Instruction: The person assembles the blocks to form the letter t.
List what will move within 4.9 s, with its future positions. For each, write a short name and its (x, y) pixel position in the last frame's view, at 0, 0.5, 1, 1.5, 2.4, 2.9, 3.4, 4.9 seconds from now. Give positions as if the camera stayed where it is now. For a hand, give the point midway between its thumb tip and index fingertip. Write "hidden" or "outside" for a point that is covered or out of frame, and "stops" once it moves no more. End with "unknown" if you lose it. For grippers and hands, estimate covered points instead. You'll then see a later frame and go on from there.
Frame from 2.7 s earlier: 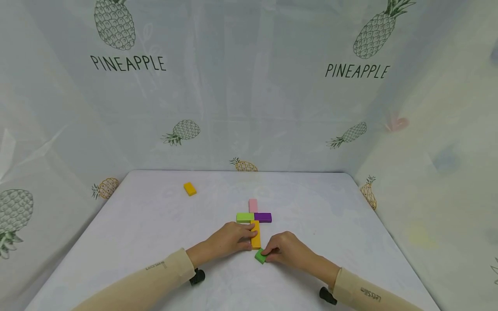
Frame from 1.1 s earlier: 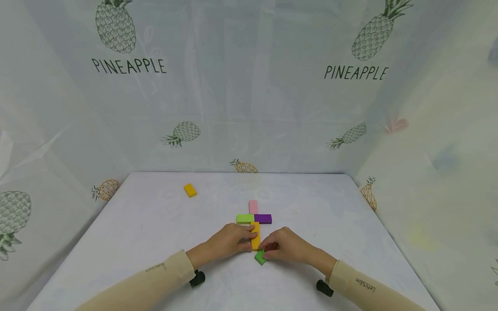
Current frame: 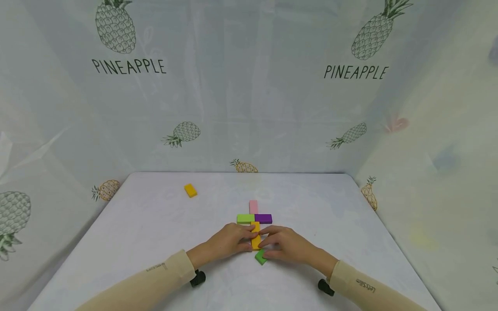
left hand: (257, 245) (257, 246) (256, 246) (255, 246) (253, 245) (216, 202) (189, 194) (193, 201)

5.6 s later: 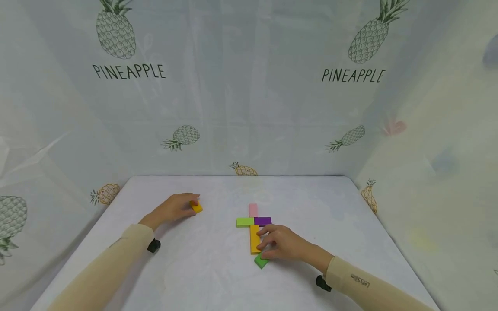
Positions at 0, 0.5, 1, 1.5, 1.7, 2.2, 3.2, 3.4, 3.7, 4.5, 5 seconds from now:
yellow block: (196, 206) (197, 208) (196, 213) (202, 224) (207, 234) (225, 258) (257, 279) (261, 279) (268, 280) (273, 281) (273, 281)
left hand: (195, 209) (193, 211) (194, 218) (199, 231) (204, 241) (224, 266) (258, 288) (262, 287) (268, 290) (271, 291) (274, 309)

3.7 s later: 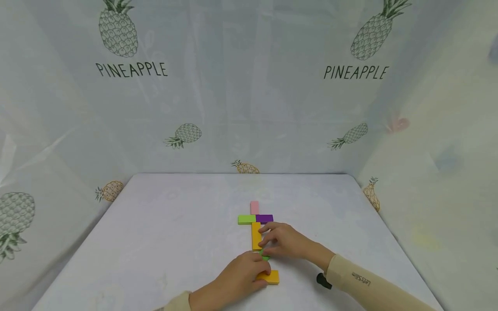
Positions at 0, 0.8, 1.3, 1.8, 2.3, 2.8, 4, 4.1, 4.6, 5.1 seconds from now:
yellow block: (269, 276) (274, 278) (274, 278) (274, 274) (277, 271) (278, 268) (281, 264) stops
left hand: (269, 286) (272, 287) (275, 305) (278, 309) (280, 307) (282, 304) (285, 296) stops

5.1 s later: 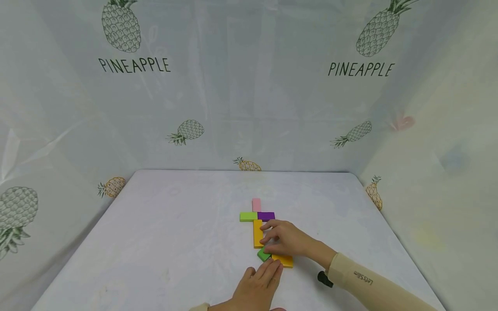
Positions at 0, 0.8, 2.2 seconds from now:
left hand: (288, 294) (288, 294) (240, 273)

